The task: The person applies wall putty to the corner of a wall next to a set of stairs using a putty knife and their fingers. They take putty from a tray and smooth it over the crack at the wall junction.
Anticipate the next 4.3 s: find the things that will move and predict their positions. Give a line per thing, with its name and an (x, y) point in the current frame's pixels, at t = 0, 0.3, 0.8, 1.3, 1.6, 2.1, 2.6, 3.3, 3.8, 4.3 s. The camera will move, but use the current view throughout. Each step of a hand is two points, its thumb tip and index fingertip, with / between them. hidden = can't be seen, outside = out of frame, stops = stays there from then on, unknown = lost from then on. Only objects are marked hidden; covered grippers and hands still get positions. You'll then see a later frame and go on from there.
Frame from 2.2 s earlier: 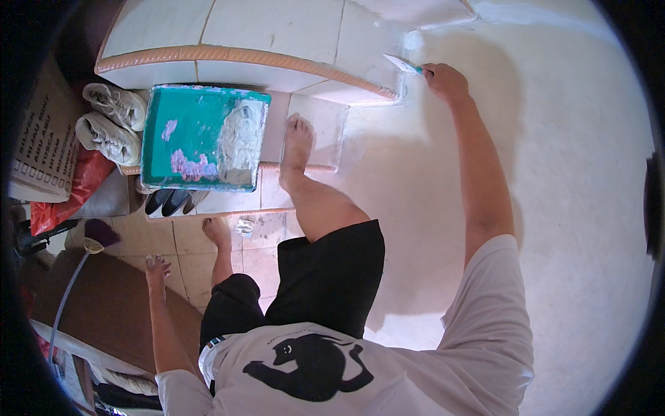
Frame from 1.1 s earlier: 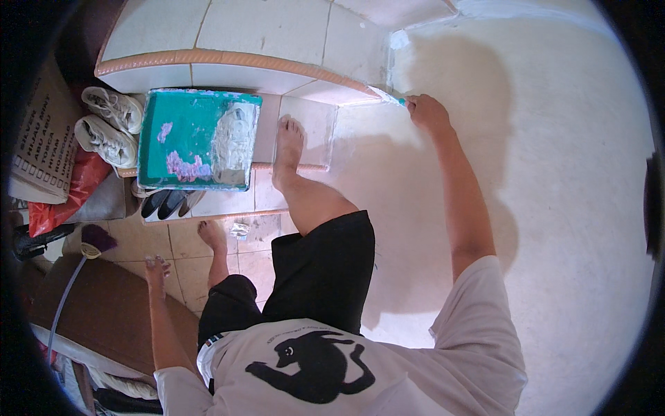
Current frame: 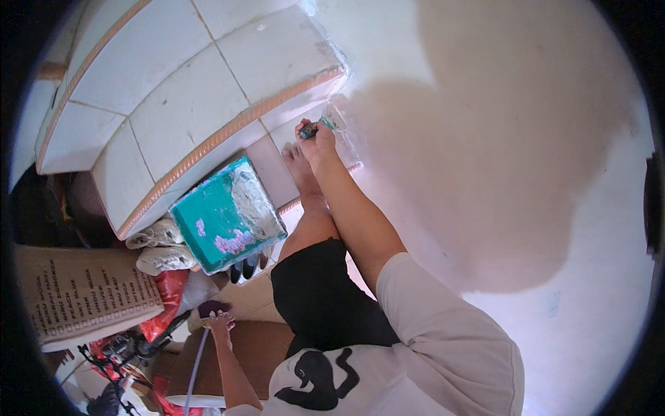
putty knife with teal handle: (323, 124) (324, 120) (320, 116) (325, 111) (327, 106) (329, 95) (341, 88) (321, 129) (316, 122) (316, 117)
left hand: (220, 310)/(213, 308) (216, 303)/(209, 302) (215, 305)/(207, 303) (216, 301)/(210, 299) (219, 303)/(211, 299) (214, 304)/(204, 298) (218, 303)/(211, 298) (214, 310)/(209, 307) (201, 309)/(195, 306) (203, 308)/(196, 306)
right hand: (320, 123)/(312, 122) (317, 120)/(314, 119) (312, 116)/(309, 115) (317, 106)/(312, 107) (320, 101)/(315, 102) (320, 87)/(316, 88) (329, 78)/(324, 78) (306, 132)/(305, 131) (308, 120)/(303, 118) (306, 114)/(303, 115)

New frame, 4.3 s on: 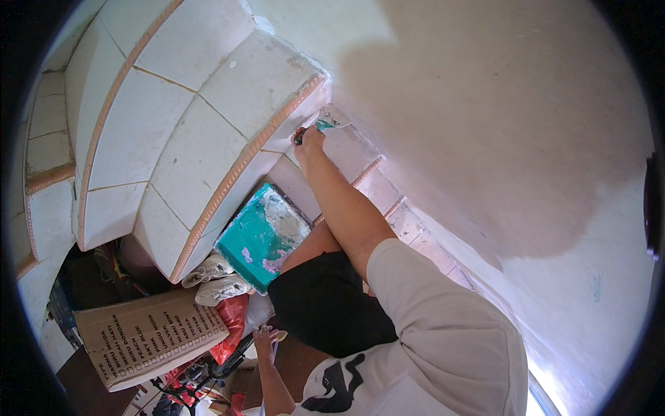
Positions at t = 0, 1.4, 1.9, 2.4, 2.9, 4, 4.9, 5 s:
putty knife with teal handle: (323, 125) (318, 115) (239, 147) (226, 301) (230, 318) (246, 296) (236, 243) (236, 248)
left hand: (263, 327)/(258, 326) (272, 326)/(263, 323) (264, 318)/(257, 312) (239, 332)/(225, 321) (233, 327)/(224, 324) (237, 322)/(216, 314) (332, 240)/(325, 235) (340, 240)/(332, 235)
right hand: (313, 125)/(310, 126) (305, 117)/(307, 120) (251, 166)/(251, 165) (250, 315)/(250, 301) (258, 332)/(258, 320) (271, 309)/(272, 300) (248, 253)/(255, 244) (250, 259)/(257, 247)

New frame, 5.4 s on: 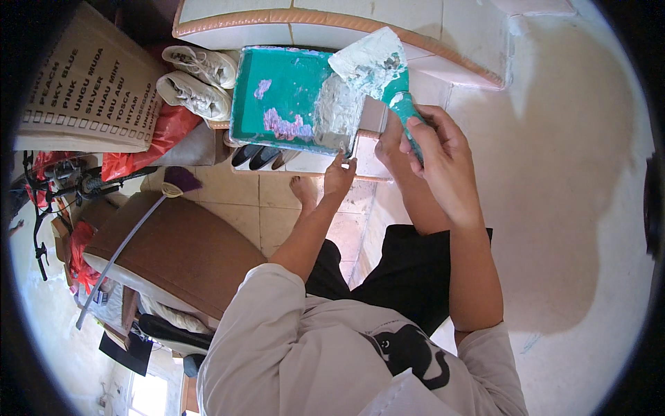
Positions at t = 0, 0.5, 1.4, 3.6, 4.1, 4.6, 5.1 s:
putty knife with teal handle: (394, 89) (384, 86) (388, 81) (469, 165) (438, 124) (439, 126) (437, 137)
left hand: (354, 161)/(341, 153) (356, 166)/(345, 156) (354, 181)/(339, 158) outside outside outside outside
right hand: (413, 119)/(406, 117) (406, 115)/(399, 112) (409, 113)/(400, 110) (467, 181)/(468, 178) (435, 135)/(439, 134) (436, 137)/(441, 134) (435, 149)/(439, 146)

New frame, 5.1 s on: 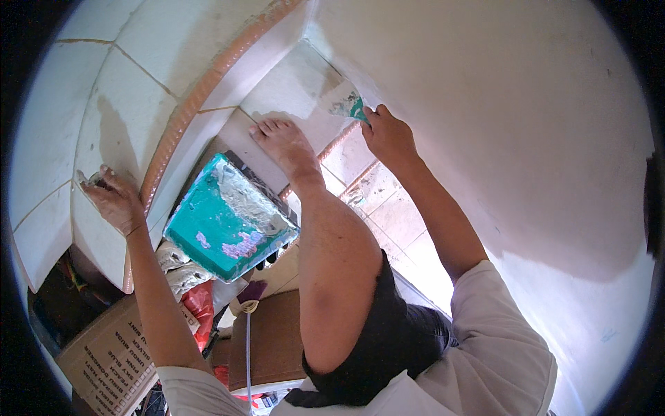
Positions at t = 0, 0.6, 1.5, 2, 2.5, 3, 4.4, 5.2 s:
putty knife with teal handle: (356, 109) (386, 145) (371, 117) (343, 108) (336, 98) (356, 114) (378, 140) (383, 143)
right hand: (366, 125)/(369, 112) (394, 160)/(399, 148) (384, 135)/(391, 121) (341, 129)/(351, 117) (327, 111)/(340, 105) (348, 127)/(359, 126) (367, 149)/(370, 157) (373, 156)/(373, 163)

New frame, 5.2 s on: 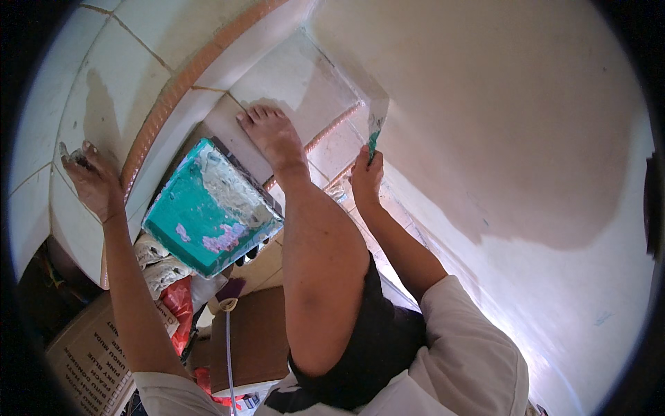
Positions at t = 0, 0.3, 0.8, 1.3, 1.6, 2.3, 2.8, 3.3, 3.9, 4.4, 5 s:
putty knife with teal handle: (373, 136) (356, 131) (360, 122) (350, 115) (326, 89) (350, 109) (387, 166) (376, 162) (322, 100) (328, 73) (341, 108)
right hand: (363, 148)/(362, 156) (347, 141)/(352, 147) (352, 132)/(356, 139) (353, 126)/(350, 139) (334, 92)/(335, 109) (354, 111)/(358, 129) (390, 168)/(393, 186) (377, 177)/(378, 178) (317, 109)/(322, 116) (319, 79)/(319, 94) (336, 116)/(333, 129)

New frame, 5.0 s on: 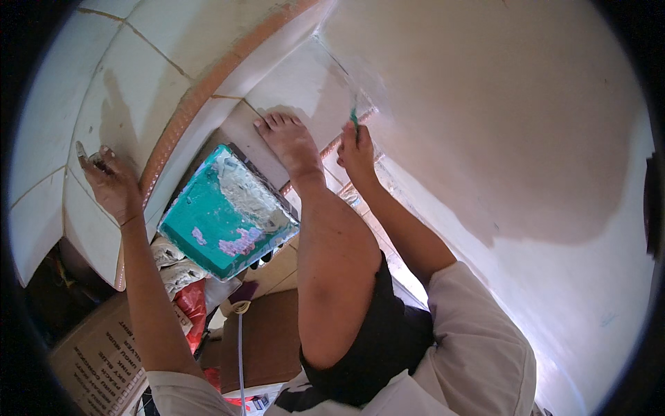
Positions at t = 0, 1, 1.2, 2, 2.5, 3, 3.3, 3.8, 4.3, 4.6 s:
putty knife with teal handle: (353, 114) (379, 150) (386, 145) (322, 85) (322, 69) (319, 58) (317, 57) (325, 52) (348, 69) (321, 113)
right hand: (349, 123)/(346, 135) (377, 161)/(374, 169) (382, 155)/(380, 164) (331, 90)/(325, 100) (332, 66)/(331, 87) (326, 56)/(333, 77) (328, 58)/(333, 72) (334, 52)/(342, 66) (361, 73)/(363, 93) (326, 128)/(320, 132)

